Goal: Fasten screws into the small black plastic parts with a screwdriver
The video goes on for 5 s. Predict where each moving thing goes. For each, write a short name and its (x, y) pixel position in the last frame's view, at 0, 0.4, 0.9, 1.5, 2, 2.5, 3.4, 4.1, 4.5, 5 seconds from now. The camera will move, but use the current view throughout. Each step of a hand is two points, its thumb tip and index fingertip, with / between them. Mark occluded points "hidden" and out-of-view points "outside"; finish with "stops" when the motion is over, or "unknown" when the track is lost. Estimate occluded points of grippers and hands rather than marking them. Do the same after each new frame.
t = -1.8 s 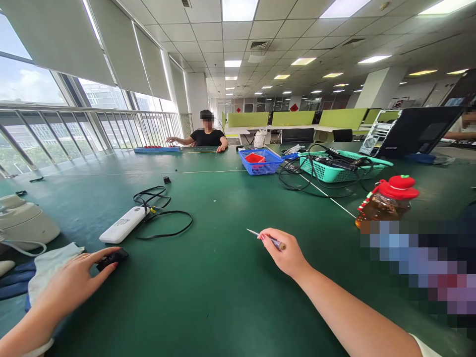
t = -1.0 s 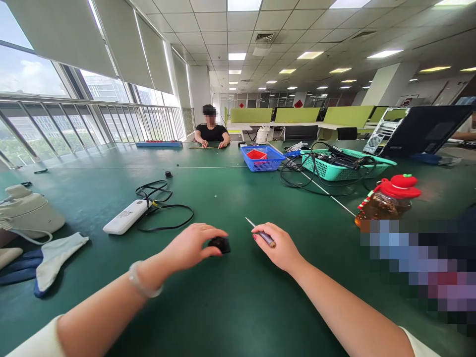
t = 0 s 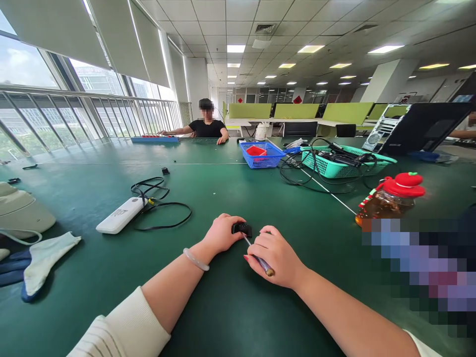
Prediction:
small screwdriver: (259, 257) (258, 258) (262, 250) (269, 241) (266, 242) (273, 226) (270, 236) (269, 235) (274, 230) (276, 224)
left hand: (244, 234)/(246, 223) (244, 233)/(246, 222) (244, 233)/(246, 220) (245, 233)/(246, 223) (245, 233)/(246, 222) (245, 234)/(247, 224) (246, 237)/(246, 224) (247, 239)/(248, 225) (240, 222)/(245, 212) (241, 222)/(241, 221)
right hand: (249, 252)/(252, 259) (248, 252)/(254, 259) (254, 243)/(255, 252) (259, 238)/(261, 248) (258, 236)/(258, 245) (266, 220)/(268, 229) (262, 226)/(264, 242) (262, 228)/(261, 239) (267, 225)/(264, 232) (271, 217)/(268, 226)

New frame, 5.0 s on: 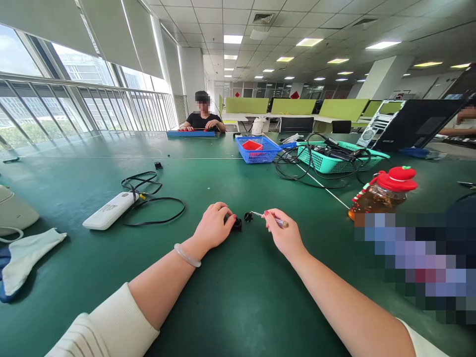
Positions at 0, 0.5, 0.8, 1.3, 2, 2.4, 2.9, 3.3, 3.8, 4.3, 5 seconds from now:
black plastic housing: (235, 224) (237, 221) (241, 228) (216, 251) (88, 248) (88, 248) (90, 247) (92, 248) (95, 249) (95, 249) (99, 245)
small black plastic insert: (248, 217) (245, 224) (248, 228) (181, 231) (72, 236) (76, 241) hidden hidden hidden hidden hidden
left hand: (235, 217)/(235, 216) (235, 224)/(243, 211) (248, 235)/(250, 222) (220, 253)/(223, 250) (72, 235)/(81, 223) (82, 238)/(84, 231) (94, 237)/(85, 236) (96, 238)/(87, 239) (80, 242)/(84, 234) (76, 248)/(74, 237) (97, 249)/(107, 231)

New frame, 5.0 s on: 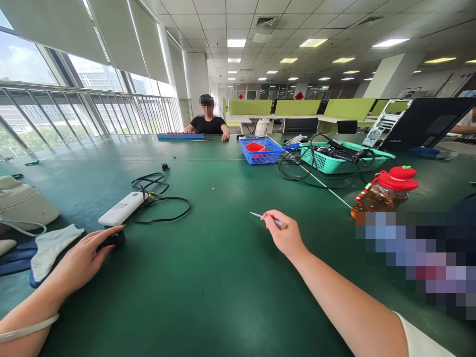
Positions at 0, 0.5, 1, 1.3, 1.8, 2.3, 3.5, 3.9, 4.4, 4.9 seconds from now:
small screwdriver: (269, 219) (269, 219) (267, 218) (267, 214) (260, 233) (258, 239) (257, 243) stops
black plastic housing: (114, 239) (111, 242) (172, 226) (243, 219) (240, 221) stops
left hand: (113, 243)/(120, 227) (115, 242)/(119, 228) (172, 233)/(176, 220) (244, 222)/(249, 214) (242, 226)/(246, 214) stops
right hand: (265, 214)/(263, 223) (264, 214)/(262, 223) (262, 216)/(260, 223) (261, 218)/(257, 213) (253, 230)/(254, 237) (250, 234)/(253, 243) stops

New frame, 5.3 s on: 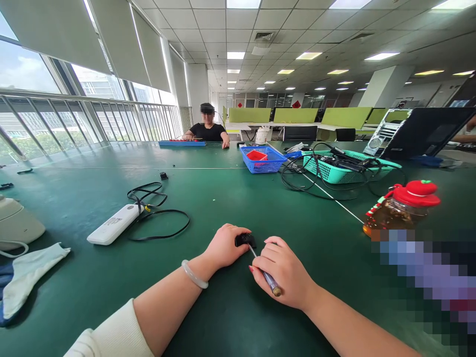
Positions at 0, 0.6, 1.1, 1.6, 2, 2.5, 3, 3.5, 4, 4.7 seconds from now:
small screwdriver: (265, 271) (266, 271) (265, 270) (266, 268) (266, 269) (267, 266) (274, 252) (279, 240) (279, 235) (283, 230)
right hand: (256, 264)/(257, 273) (256, 263)/(257, 272) (256, 262)/(258, 271) (256, 263)/(260, 271) (255, 264)/(258, 272) (259, 257)/(260, 267) (263, 249)/(266, 256) (272, 230)/(275, 245) (272, 227)/(273, 237) (276, 226)/(276, 228)

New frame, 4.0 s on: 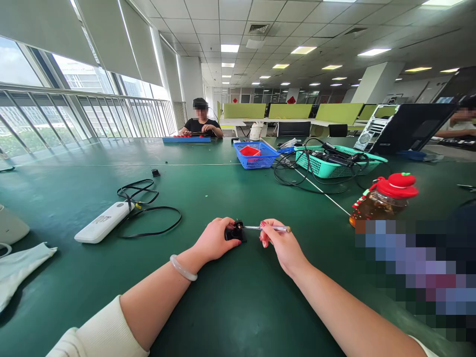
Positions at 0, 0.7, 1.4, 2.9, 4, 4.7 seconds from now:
small screwdriver: (268, 228) (272, 223) (262, 233) (252, 244) (260, 241) (257, 239)
small black plastic insert: (239, 225) (246, 229) (249, 232) (251, 232) (251, 232) hidden
left hand: (239, 242)/(237, 227) (239, 242)/(239, 229) (238, 244)/(244, 232) (242, 249)/(246, 232) stops
right hand: (260, 221)/(262, 230) (265, 220)/(265, 222) (257, 233)/(254, 238) (253, 245)/(248, 242) (262, 241)/(256, 240) (258, 238)/(253, 238)

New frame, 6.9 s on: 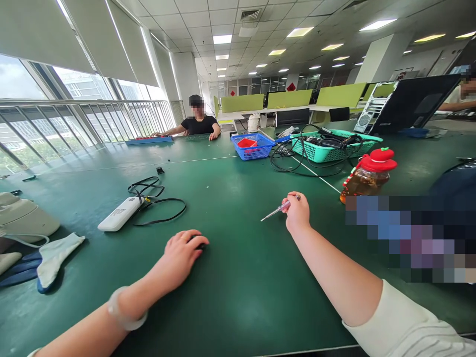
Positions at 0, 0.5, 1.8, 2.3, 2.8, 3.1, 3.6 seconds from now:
black plastic housing: (199, 244) (115, 252) (115, 252) (113, 250) (108, 251) (120, 251) (118, 248)
small black plastic insert: (160, 229) (106, 236) (93, 246) (105, 245) (116, 245) (120, 240) hidden
left hand: (197, 246)/(206, 244) (107, 237)/(116, 229) (97, 250)/(97, 235) (111, 254)/(118, 239) (116, 248)/(118, 240) (113, 245)/(116, 237) (120, 251)/(118, 242)

